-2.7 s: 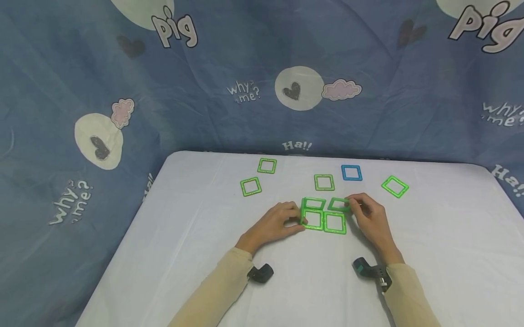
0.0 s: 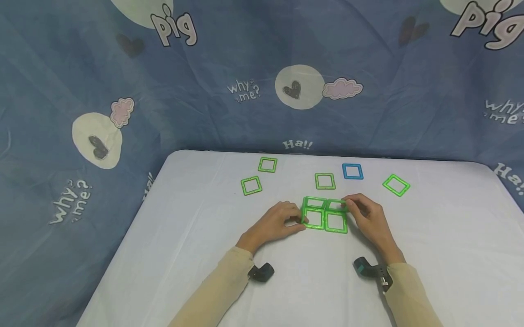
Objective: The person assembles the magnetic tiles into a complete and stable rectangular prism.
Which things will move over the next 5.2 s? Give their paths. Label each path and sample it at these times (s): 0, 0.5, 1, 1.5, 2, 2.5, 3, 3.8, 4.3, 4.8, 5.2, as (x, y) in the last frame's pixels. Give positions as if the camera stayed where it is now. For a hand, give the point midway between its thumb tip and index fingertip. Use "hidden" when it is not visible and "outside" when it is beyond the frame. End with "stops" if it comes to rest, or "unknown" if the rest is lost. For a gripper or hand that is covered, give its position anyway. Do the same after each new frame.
green and red square magnetic tile: (325, 181) (325, 181) (325, 181) (325, 181) (325, 181) (325, 181) (326, 183) (329, 187) (337, 184) (342, 183) (348, 186)
right hand: (336, 201) (336, 201) (336, 201) (341, 196) (334, 196) (325, 191) (324, 193) (329, 192) (339, 187) (344, 184) (350, 185)

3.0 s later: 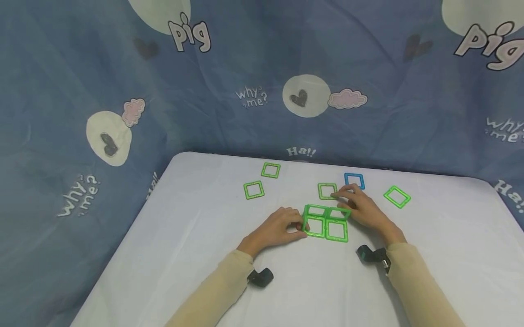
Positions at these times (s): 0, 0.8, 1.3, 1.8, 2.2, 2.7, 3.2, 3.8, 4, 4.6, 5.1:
green and red square magnetic tile: (328, 191) (332, 194) (340, 191) (345, 191) (351, 194) (358, 200) (362, 204) (364, 211) (364, 214) (361, 216) (359, 218)
right hand: (326, 200) (331, 199) (342, 195) (347, 192) (353, 193) (360, 197) (365, 201) (363, 205) (360, 207) (357, 209) (355, 210)

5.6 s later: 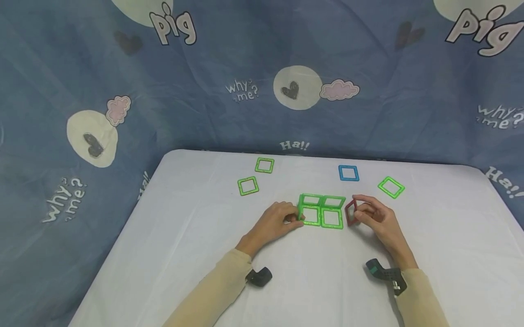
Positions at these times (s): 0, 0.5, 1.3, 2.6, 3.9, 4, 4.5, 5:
left hand: (294, 222) (293, 222) (293, 222) (293, 222) (292, 205) (292, 203) (296, 205) (295, 206)

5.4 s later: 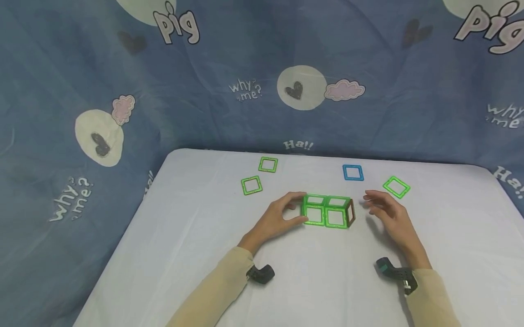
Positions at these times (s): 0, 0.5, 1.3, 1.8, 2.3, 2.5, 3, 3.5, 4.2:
green square magnetic tile: (396, 187) (396, 187) (396, 187) (397, 193) (395, 199) (396, 197) (403, 196) (389, 193) (382, 190)
right hand: (360, 199) (376, 196) (387, 198) (385, 200) (384, 203) (386, 202) (406, 192) (390, 195) (384, 193)

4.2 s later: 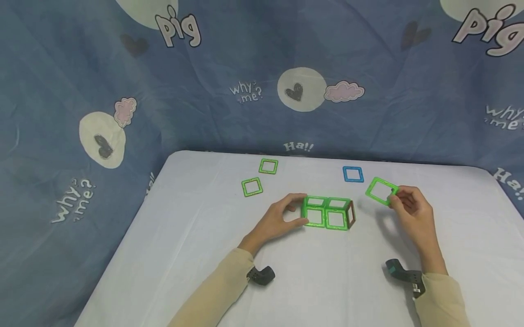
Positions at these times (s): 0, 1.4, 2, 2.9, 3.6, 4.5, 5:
green square magnetic tile: (382, 191) (357, 196) (345, 202) (333, 211) (323, 217) (317, 222) (314, 222)
right hand: (384, 194) (358, 197) (349, 204) (336, 213) (328, 219) (321, 223) (319, 223)

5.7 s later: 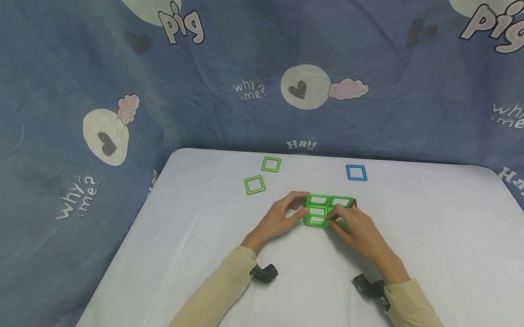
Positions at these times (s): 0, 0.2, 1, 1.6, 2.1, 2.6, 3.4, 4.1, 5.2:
right hand: (320, 221) (320, 221) (319, 222) (319, 222) (320, 221) (320, 220) (349, 200) (356, 196) (356, 180)

